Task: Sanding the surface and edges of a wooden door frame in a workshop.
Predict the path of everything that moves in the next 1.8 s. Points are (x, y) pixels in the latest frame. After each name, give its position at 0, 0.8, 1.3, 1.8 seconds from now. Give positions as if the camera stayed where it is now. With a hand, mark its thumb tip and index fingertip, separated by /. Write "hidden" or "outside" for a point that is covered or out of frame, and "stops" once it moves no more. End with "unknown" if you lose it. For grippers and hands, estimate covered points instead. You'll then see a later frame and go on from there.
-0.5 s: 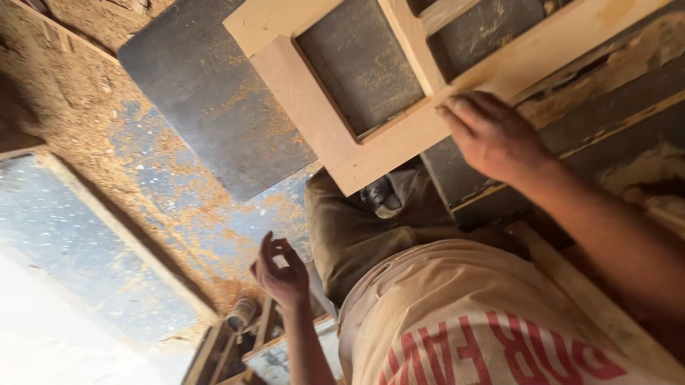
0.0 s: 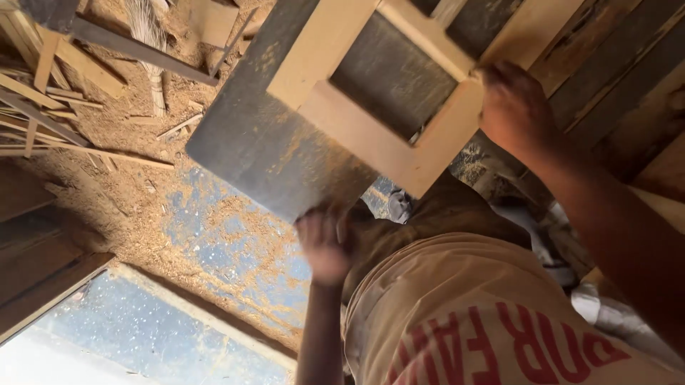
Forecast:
small piece of sandpaper: (477, 75) (466, 101) (450, 142) (409, 200)
left hand: (343, 219)/(337, 205) (391, 195)/(392, 179) (260, 304)/(253, 291) (233, 314)/(227, 302)
right hand: (490, 97)/(482, 74) (482, 135)/(472, 105) (456, 179)/(449, 147) (405, 237)/(399, 205)

